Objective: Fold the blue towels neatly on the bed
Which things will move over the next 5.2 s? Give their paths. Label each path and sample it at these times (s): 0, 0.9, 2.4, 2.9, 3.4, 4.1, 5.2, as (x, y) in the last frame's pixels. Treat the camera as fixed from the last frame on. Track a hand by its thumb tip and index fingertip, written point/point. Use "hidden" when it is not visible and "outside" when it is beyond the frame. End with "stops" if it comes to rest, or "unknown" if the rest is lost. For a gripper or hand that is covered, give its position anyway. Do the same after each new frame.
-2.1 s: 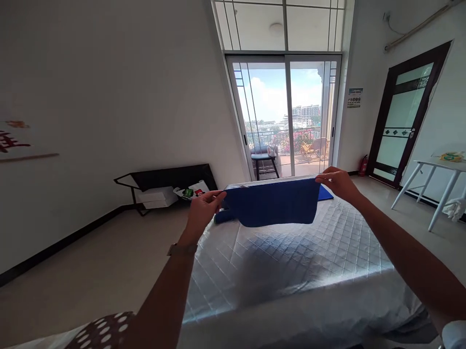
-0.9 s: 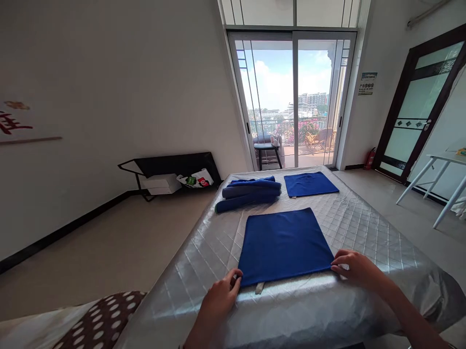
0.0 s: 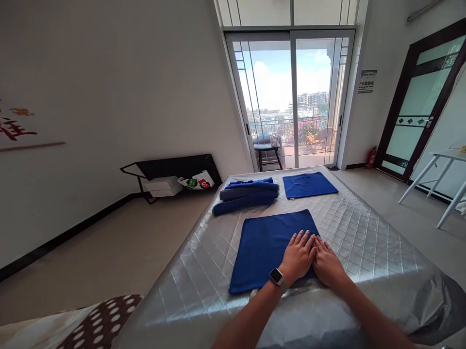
small blue towel: (273, 247) (283, 248) (279, 251) (271, 241) (279, 252) (286, 252) (282, 250)
left hand: (312, 248)/(313, 237) (251, 264)/(246, 248) (251, 225)/(245, 220) (300, 227)/(297, 216) (257, 221)/(250, 216) (287, 227)/(283, 217) (257, 226)/(248, 220)
right hand: (310, 252)/(307, 237) (298, 221)/(301, 213) stops

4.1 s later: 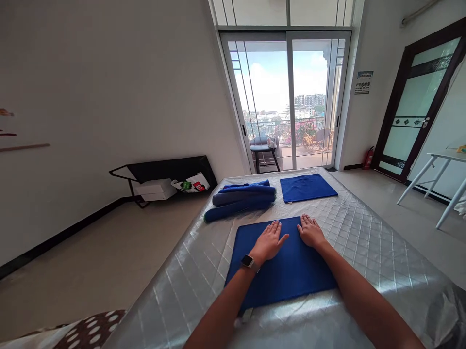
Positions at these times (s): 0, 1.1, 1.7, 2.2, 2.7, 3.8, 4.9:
small blue towel: (284, 262) (280, 259) (281, 261) (283, 258) (280, 256) (268, 256) (277, 251)
left hand: (286, 234)/(281, 222) (253, 233)/(244, 226) (270, 232)/(262, 222) (277, 241)/(274, 231) (252, 253)/(242, 241) (303, 261)/(299, 244) (282, 272)/(278, 253)
right hand: (298, 224)/(301, 215) (299, 226)/(302, 216) (299, 232)/(303, 221) (299, 231)/(303, 221) (302, 237)/(304, 226) (307, 257)/(308, 240) (307, 264)/(309, 247)

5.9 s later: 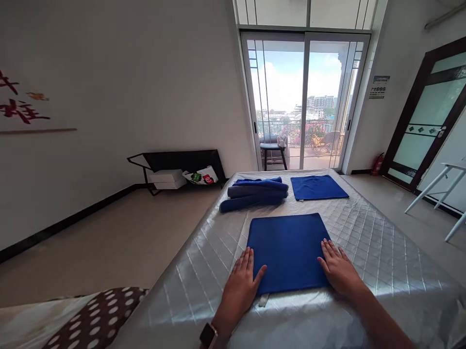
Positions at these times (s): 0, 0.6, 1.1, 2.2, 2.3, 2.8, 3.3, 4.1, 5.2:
left hand: (263, 267)/(253, 247) (265, 260)/(253, 246) (296, 224)/(288, 217) (284, 218)/(274, 212) (299, 221)/(292, 214) (268, 224)/(259, 218) (266, 224)/(255, 218) (309, 224)/(305, 217) (265, 225)/(257, 218)
right hand: (318, 256)/(319, 241) (306, 222)/(310, 213) (307, 222)/(310, 214) (308, 222)/(312, 213) (309, 222)/(311, 213) (308, 221)/(311, 213) (308, 221)/(312, 213) (309, 223)/(310, 213) (322, 250)/(321, 240)

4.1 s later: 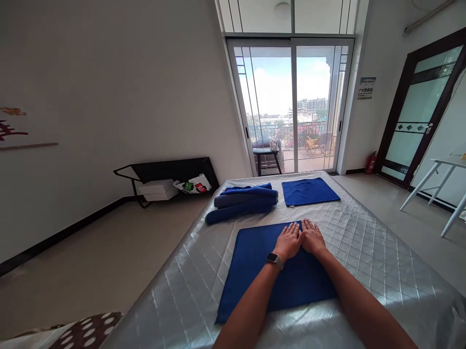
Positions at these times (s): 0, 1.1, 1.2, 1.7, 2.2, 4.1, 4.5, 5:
small blue towel: (280, 271) (276, 267) (274, 266) (280, 270) (280, 268) (331, 215) (313, 172) (307, 188)
left hand: (299, 232)/(296, 225) (253, 236)/(245, 229) (252, 236)/(245, 229) (253, 260)/(252, 259) (239, 319)/(236, 309) (257, 234)/(259, 237) (281, 156)/(281, 156) (288, 199)/(290, 202)
right hand: (299, 231)/(300, 220) (312, 261)/(311, 249) (316, 275)/(313, 263) (338, 299)/(329, 295) (334, 293)/(329, 294) (390, 199)/(379, 193) (345, 148)/(342, 149) (337, 194)/(331, 194)

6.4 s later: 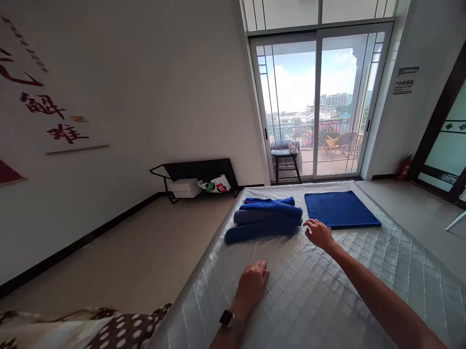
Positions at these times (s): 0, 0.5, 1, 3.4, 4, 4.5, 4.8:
large blue towel with green trim: (261, 230) (256, 231) (308, 296) (277, 263) (310, 320) (308, 326) (308, 326)
left hand: (262, 268)/(265, 276) (262, 269)/(265, 274) (265, 274)/(269, 274) (117, 236)/(127, 228) outside outside (253, 273)/(255, 263)
right hand: (309, 228)/(303, 225) (289, 217)/(289, 213) unknown

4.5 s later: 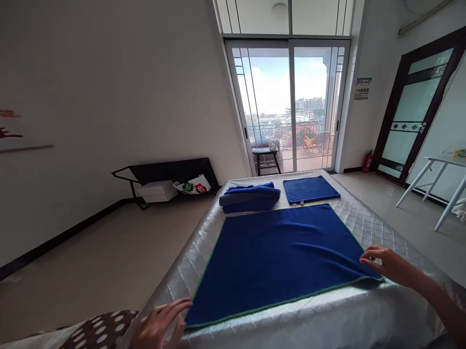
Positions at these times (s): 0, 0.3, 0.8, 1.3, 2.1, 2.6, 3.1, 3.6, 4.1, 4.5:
large blue towel with green trim: (280, 258) (280, 258) (283, 255) (289, 254) (283, 253) (290, 253) (283, 256) (281, 256) (290, 252) (283, 256)
left hand: (185, 305)/(194, 297) (239, 234)/(240, 230) (240, 227)/(236, 219) (239, 226)/(234, 219) stops
right hand: (356, 259)/(358, 262) (318, 214)/(316, 211) (319, 210)/(320, 204) (258, 224)/(260, 214) (318, 207)/(321, 202) (259, 223)/(263, 214) (316, 211)/(318, 205) (303, 209)/(305, 203) (250, 228)/(255, 219) (311, 211)/(314, 204)

